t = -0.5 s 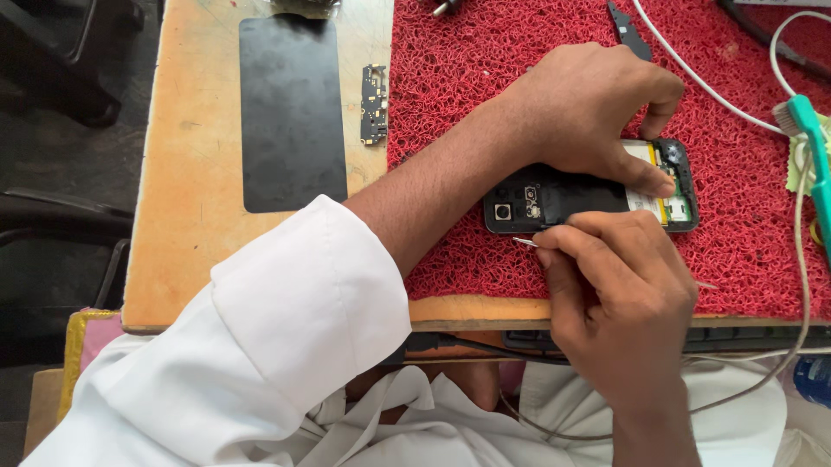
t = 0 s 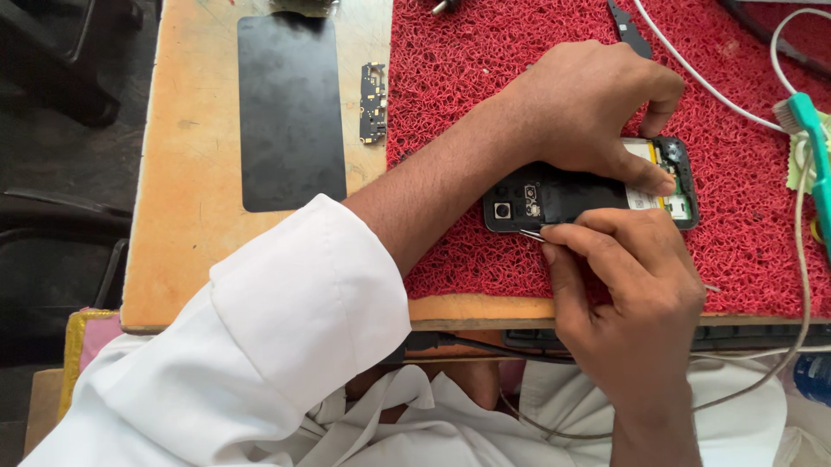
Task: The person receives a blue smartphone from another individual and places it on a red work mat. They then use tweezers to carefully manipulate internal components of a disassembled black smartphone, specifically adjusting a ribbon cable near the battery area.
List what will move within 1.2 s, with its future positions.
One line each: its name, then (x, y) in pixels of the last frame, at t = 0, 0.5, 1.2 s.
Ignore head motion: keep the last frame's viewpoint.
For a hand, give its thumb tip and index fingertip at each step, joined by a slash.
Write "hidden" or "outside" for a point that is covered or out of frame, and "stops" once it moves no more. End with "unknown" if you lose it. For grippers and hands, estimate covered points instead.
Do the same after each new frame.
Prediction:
metal tweezers: (534, 236) (530, 235) (543, 264)
left hand: (659, 190)/(634, 126) (659, 193)/(635, 127) (667, 172)/(656, 118)

